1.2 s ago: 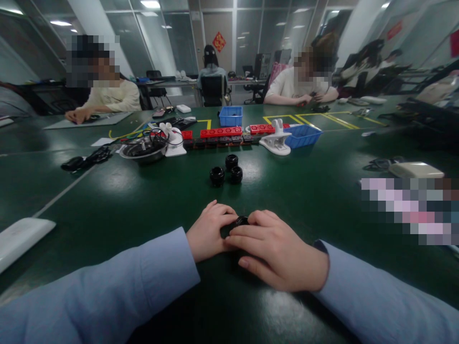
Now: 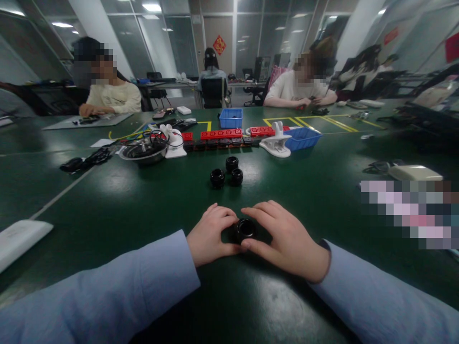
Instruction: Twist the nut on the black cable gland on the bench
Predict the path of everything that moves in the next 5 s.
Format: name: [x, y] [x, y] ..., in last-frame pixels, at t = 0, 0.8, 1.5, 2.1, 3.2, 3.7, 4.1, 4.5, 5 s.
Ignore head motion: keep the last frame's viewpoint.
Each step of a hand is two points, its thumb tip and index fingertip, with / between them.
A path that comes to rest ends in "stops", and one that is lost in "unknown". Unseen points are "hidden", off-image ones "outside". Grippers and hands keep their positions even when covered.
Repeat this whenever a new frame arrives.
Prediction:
right hand: [242, 241]/[242, 214] [243, 247]/[233, 222] [234, 248]/[238, 219] [254, 239]/[242, 206] [246, 225]/[239, 220] [246, 227]/[255, 227] [242, 233]/[260, 233] [242, 240]/[251, 226] [245, 254]/[228, 229]

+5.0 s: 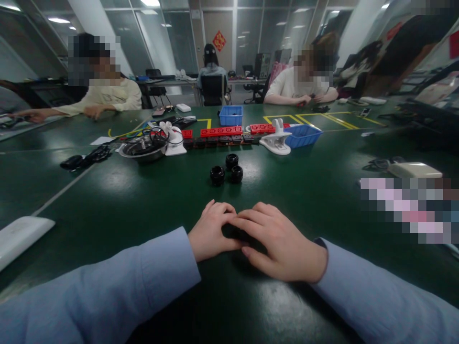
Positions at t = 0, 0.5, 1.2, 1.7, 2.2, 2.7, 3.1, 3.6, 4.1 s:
black cable gland with domed nut: [235, 231] [243, 226] [241, 226] [242, 227] [242, 226] [241, 227] [242, 228] [237, 224] [242, 229]
right hand: [244, 249]/[228, 225] [252, 216]/[258, 217] [242, 234]/[240, 215] [242, 236]/[239, 217] [245, 236]/[238, 217] [247, 236]/[235, 215] [240, 238]/[238, 219] [235, 270]/[230, 250] [253, 211]/[255, 210]

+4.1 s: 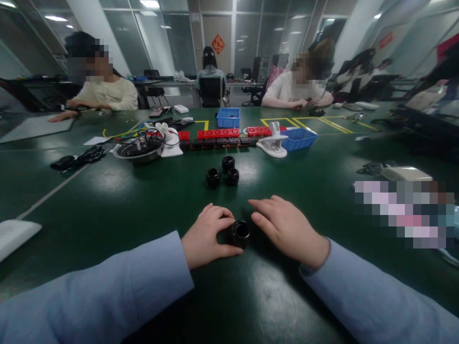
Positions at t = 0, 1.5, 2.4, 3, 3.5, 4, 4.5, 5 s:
black cable gland with domed nut: [237, 233] [237, 229] [232, 208] [234, 209] [234, 209] [233, 210] [230, 214] [230, 210]
left hand: [240, 252]/[237, 229] [239, 245]/[237, 226] [233, 216]/[229, 207] [234, 219]/[232, 210] [237, 220]/[235, 210] [235, 220]/[234, 209] stops
right hand: [248, 215]/[251, 214] [235, 242]/[234, 217] [226, 208]/[231, 192] [229, 210]/[233, 199] [231, 209]/[234, 201] [231, 212]/[230, 199] [227, 221]/[220, 206] [231, 226]/[238, 230]

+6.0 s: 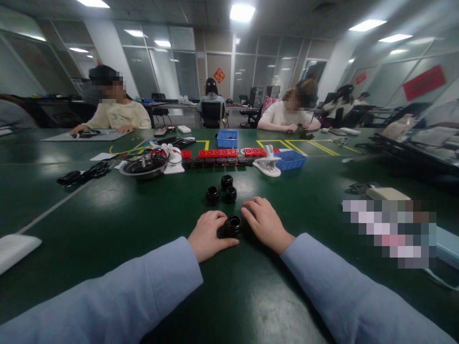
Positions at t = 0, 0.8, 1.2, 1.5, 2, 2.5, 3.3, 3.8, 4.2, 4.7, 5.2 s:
right hand: [242, 209]/[242, 208] [238, 218]/[233, 212] [235, 223]/[232, 212] [231, 230]/[230, 211] [232, 230]/[233, 217] [230, 234]/[231, 217] [226, 245]/[221, 222] [226, 250]/[217, 229] [228, 250]/[224, 246] [239, 219]/[247, 227] [244, 210]/[244, 206]

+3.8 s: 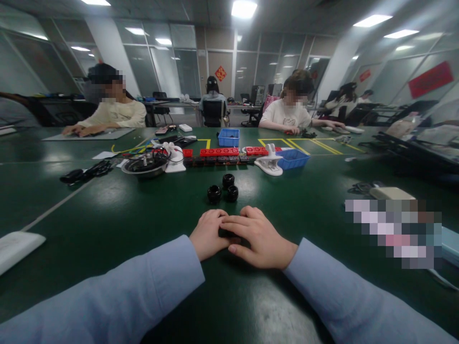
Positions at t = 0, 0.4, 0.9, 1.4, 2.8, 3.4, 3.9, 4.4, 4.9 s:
black cable gland with domed nut: [229, 233] [229, 226] stops
right hand: [228, 249]/[218, 228] [230, 249]/[225, 245] [241, 218]/[249, 226] [246, 209]/[246, 205] [243, 218]/[243, 216] [242, 215]/[239, 206] [230, 234]/[232, 216] [232, 229]/[233, 214] [232, 230]/[231, 219]

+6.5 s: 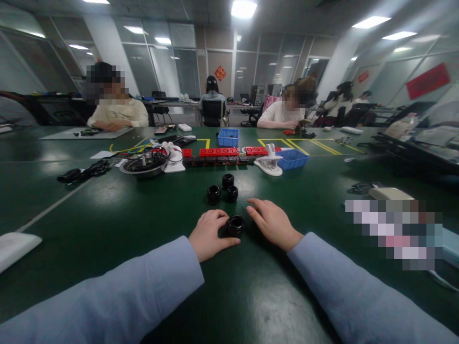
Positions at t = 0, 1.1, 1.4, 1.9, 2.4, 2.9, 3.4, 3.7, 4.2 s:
right hand: [248, 208]/[247, 202] [234, 229]/[234, 217] [233, 229]/[234, 217] [234, 229]/[234, 218] [233, 232]/[235, 212] [234, 229]/[233, 219] [224, 254]/[220, 224] [230, 257]/[231, 248] [252, 204]/[253, 203]

